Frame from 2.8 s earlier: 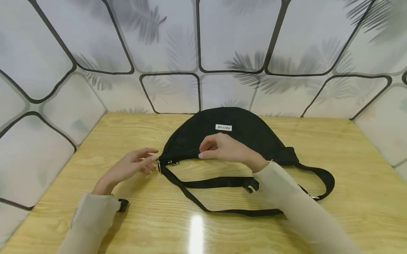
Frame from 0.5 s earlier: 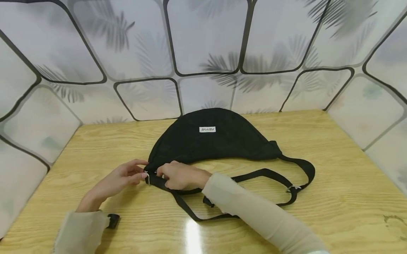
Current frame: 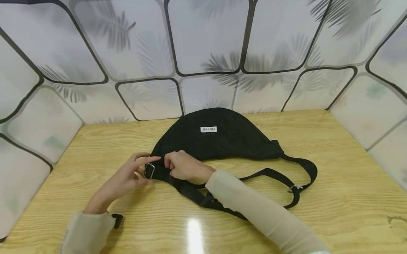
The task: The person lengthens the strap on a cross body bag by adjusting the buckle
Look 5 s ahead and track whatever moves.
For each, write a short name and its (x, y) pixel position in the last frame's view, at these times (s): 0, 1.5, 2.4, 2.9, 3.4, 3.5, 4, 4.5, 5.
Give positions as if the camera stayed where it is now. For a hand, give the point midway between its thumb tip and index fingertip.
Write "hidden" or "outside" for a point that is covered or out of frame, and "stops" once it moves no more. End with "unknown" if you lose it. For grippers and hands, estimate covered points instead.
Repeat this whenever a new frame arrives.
right hand: (168, 171) (165, 168) (161, 166) (158, 165) (162, 168) (163, 168) (170, 170) (161, 170) (174, 168)

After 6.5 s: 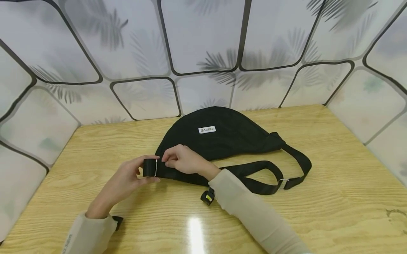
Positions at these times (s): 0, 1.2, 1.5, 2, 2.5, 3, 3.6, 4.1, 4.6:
right hand: (165, 164) (163, 162) (155, 165) (151, 170) (152, 171) (155, 171) (166, 164) (178, 162) (187, 162)

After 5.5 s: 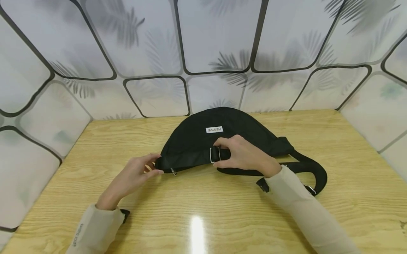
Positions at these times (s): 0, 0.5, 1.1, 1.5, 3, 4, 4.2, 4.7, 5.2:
left hand: (163, 164) (163, 166) (186, 153) (210, 154) (225, 153) (225, 153) (222, 150) (223, 151) (223, 156)
right hand: (213, 158) (222, 157) (220, 158) (220, 157) (232, 151) (227, 152) stops

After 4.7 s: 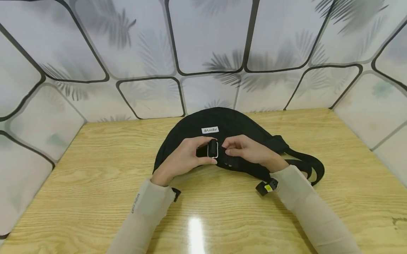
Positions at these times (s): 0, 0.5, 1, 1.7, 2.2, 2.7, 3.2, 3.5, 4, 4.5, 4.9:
right hand: (225, 153) (224, 154) (229, 154) (222, 151) (224, 152) (225, 152) (222, 149) (221, 147) (210, 149) (210, 150) (213, 152)

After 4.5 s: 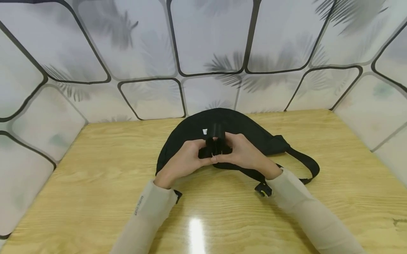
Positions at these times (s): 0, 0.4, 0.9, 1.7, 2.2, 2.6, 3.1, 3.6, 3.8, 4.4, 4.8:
left hand: (217, 155) (219, 155) (217, 154) (206, 157) (195, 160) (188, 163) (182, 164) (179, 163) (179, 162) (188, 160) (207, 158)
right hand: (211, 151) (214, 152) (216, 153) (225, 153) (231, 154) (230, 154) (232, 158) (236, 157) (235, 156) (232, 155) (230, 155)

